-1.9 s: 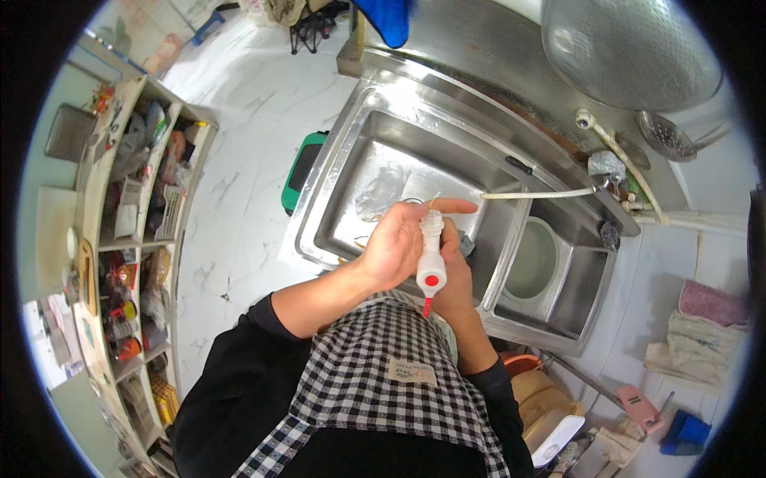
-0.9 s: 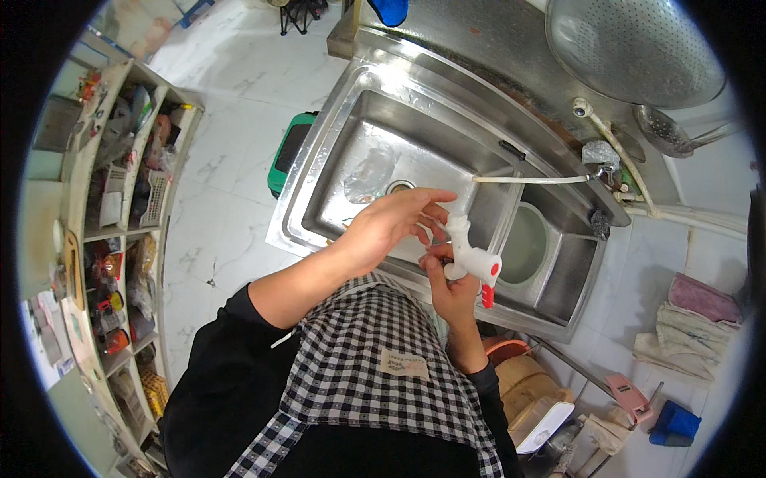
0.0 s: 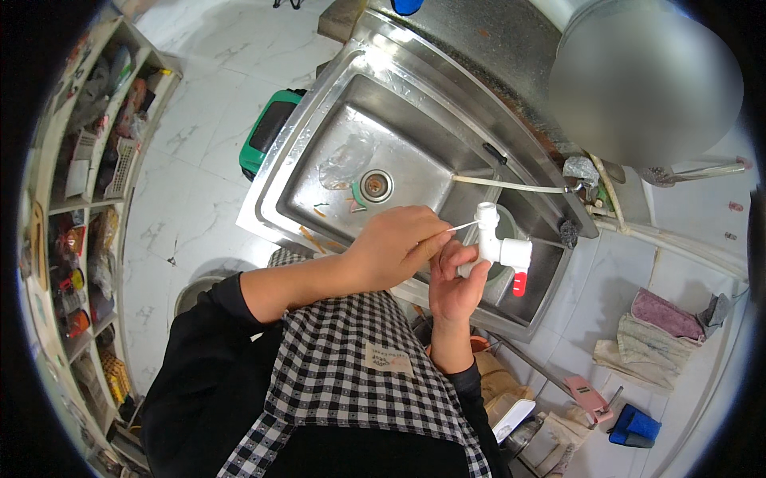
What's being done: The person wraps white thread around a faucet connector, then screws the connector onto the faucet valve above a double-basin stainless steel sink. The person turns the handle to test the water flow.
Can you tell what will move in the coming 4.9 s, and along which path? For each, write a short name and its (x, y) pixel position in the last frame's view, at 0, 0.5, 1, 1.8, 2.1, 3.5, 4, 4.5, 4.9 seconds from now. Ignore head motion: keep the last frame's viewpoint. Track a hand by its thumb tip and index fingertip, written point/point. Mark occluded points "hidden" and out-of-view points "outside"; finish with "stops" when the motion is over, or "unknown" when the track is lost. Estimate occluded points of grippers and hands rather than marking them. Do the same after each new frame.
white plastic faucet with red handle and hose: (497, 247) (477, 265) (459, 239) (482, 247) (481, 247) (509, 232) (485, 202) (476, 186) (509, 197)
white sealing thread tape: (468, 225) (452, 231) (454, 225) (456, 214) hidden hidden hidden hidden hidden
left hand: (443, 240)/(446, 235) (449, 232)/(433, 242) (443, 212)/(433, 203) (436, 224)/(441, 212) (439, 228)/(456, 206) (413, 228)/(449, 168) (121, 361)/(92, 365) (192, 176)/(195, 155) (200, 188)/(202, 192)
right hand: (492, 265)/(452, 266) (480, 287)/(447, 283) (437, 252)/(433, 250) (479, 267)/(441, 264) (486, 270)/(443, 267) (504, 213)/(507, 207) (474, 186)/(476, 181) (462, 170)/(469, 166) (511, 181)/(506, 180)

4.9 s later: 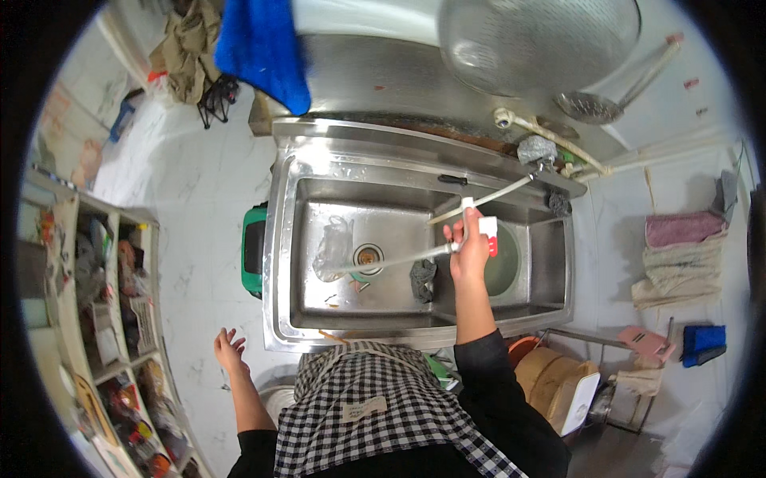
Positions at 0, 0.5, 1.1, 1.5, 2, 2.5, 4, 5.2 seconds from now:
white plastic faucet with red handle and hose: (476, 225) (485, 168) (468, 210) (469, 229) (466, 211) (505, 147) (505, 150) (505, 143)
cigarette with orange filter: hidden hidden (435, 166) (448, 183) (452, 211) (353, 255) (354, 254) (344, 253)
left hand: (222, 330)/(225, 331) (245, 279)/(233, 270) (439, 184)/(432, 165) (454, 202)/(446, 175) (467, 244)/(448, 200) (369, 274)/(347, 249) (367, 269)/(350, 247) (361, 268)/(341, 248)
right hand: (471, 211)/(468, 210) (499, 160)/(479, 161) (469, 206)/(430, 221) (459, 257)/(457, 251) (468, 222)/(468, 217) (520, 141)/(515, 148) (513, 138)/(511, 140) (504, 165)/(516, 161)

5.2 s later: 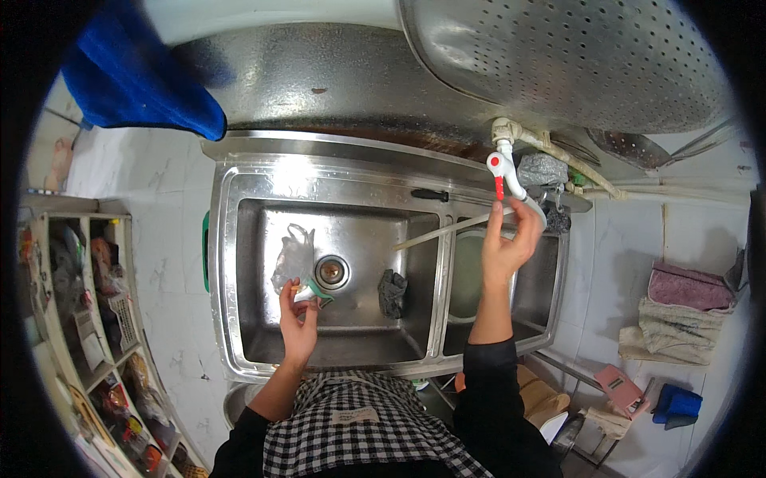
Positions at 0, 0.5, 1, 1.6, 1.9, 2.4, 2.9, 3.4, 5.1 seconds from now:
white plastic faucet with red handle and hose: (503, 166) (504, 163) (519, 166) (517, 171) (508, 168) (507, 171) (508, 169) (501, 167) (520, 167)
right hand: (496, 200)/(514, 192) (502, 175)/(517, 157) (501, 159)/(508, 171) (524, 156)/(500, 155) (520, 160)/(499, 151) (501, 200)/(525, 187) (501, 162)/(508, 161) (521, 160)/(499, 150) (525, 158)/(502, 161)

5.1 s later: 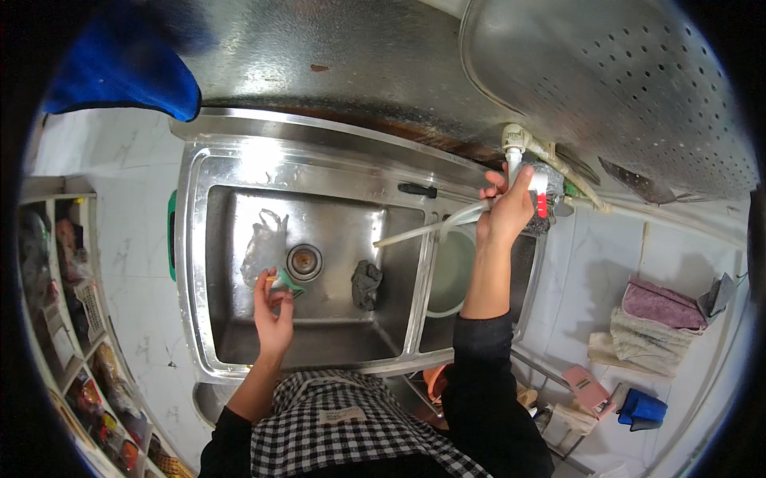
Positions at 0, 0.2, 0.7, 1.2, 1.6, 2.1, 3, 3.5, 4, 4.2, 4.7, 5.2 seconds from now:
white plastic faucet with red handle and hose: (523, 177) (518, 179) (510, 178) (512, 177) (514, 178) (500, 173) (501, 173) (521, 174) (522, 178) (517, 177) (513, 177) (512, 172)
cigarette with orange filter: (272, 278) (268, 280) (252, 290) (259, 288) (266, 281) (260, 282) (251, 284) (262, 276) (264, 278) (260, 278) (245, 291) (253, 288)
left hand: (287, 297)/(266, 270) (285, 300)/(263, 272) (272, 309)/(247, 282) (275, 304)/(252, 279) (282, 297)/(261, 271) (279, 300)/(256, 274) (268, 301)/(245, 275) (276, 294)/(256, 267) (280, 296)/(259, 270) (278, 298)/(255, 271) (264, 307)/(240, 283) (269, 305)/(247, 279)
right hand: (530, 169)/(504, 166) (532, 170)/(507, 161) (516, 195)/(503, 189) (505, 169)/(520, 164) (510, 168)/(514, 168) (521, 165)/(501, 159) (501, 183)/(522, 161) (507, 170)/(512, 173) (534, 169)/(504, 166) (534, 170)/(504, 158) (507, 198)/(509, 189) (506, 174)/(520, 160)

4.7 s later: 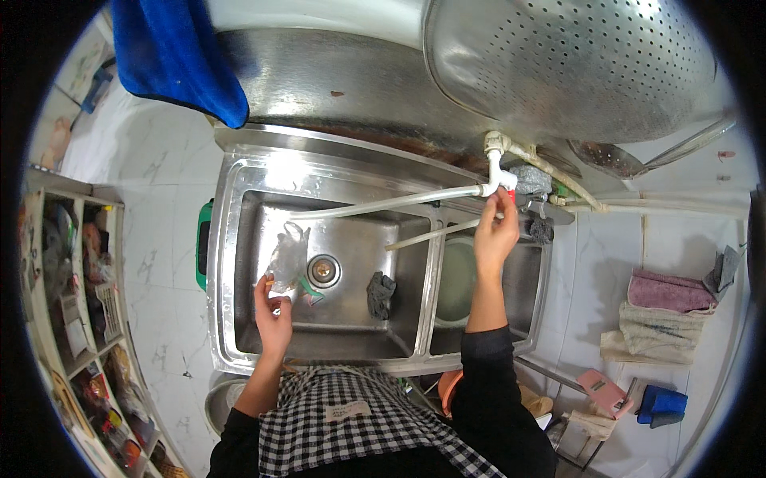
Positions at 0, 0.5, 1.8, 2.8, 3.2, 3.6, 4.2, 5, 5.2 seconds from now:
cigarette with orange filter: (269, 283) (276, 283) (282, 279) (283, 275) (286, 273) (282, 278) (271, 285) (277, 275) (276, 273)
left hand: (285, 299)/(265, 276) (290, 299)/(271, 275) (296, 297)/(278, 271) (296, 293)/(279, 268) (299, 290)/(282, 266) (298, 296)/(279, 270) (287, 302)/(267, 278) (291, 292)/(273, 268) (290, 291)/(272, 266)
right hand: (495, 195)/(497, 187) (493, 175)/(503, 162) (517, 170)/(492, 166) (496, 181)/(510, 165) (507, 167)/(499, 170) (521, 167)/(501, 164) (491, 202)/(504, 183) (494, 172)/(507, 161) (494, 168)/(506, 163)

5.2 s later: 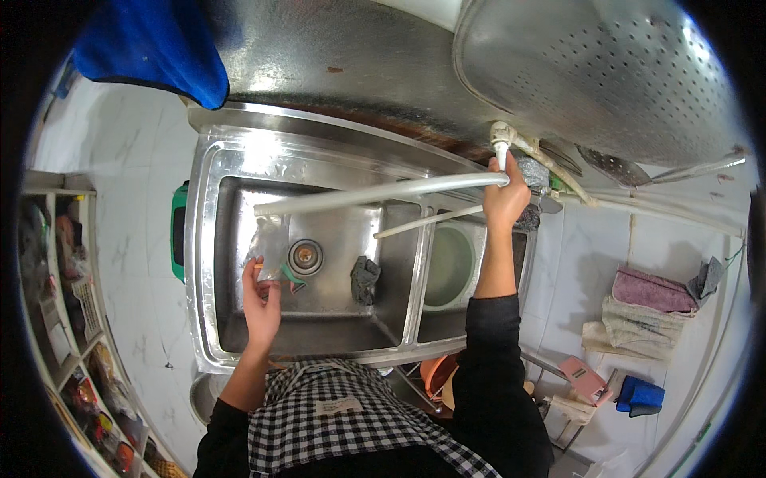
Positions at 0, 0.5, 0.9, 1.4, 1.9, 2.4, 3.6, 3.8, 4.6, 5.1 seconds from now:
white plastic faucet with red handle and hose: (503, 167) (490, 162) (486, 159) (490, 167) (490, 170) (493, 166) (496, 148) (492, 145) (515, 167) (523, 173)
cigarette with orange filter: (259, 266) (250, 278) (253, 289) (254, 276) (265, 264) (264, 264) (262, 280) (266, 286) (274, 269) (281, 265)
left hand: (274, 285)/(253, 258) (268, 297)/(246, 270) (270, 308)/(248, 282) (270, 295)/(249, 269) (278, 284)/(261, 258) (278, 283)/(260, 255) (278, 299)/(261, 271) (279, 303)/(262, 276) (285, 286)/(271, 260) (290, 283)/(278, 255)
right hand: (496, 160)/(507, 155) (497, 149)/(493, 148) (486, 169)/(481, 169) (498, 171)/(498, 152) (501, 175)/(497, 157) (496, 176)/(495, 152) (472, 208)/(486, 202) (466, 225)/(487, 219) (499, 162)/(513, 168) (516, 165)/(509, 169)

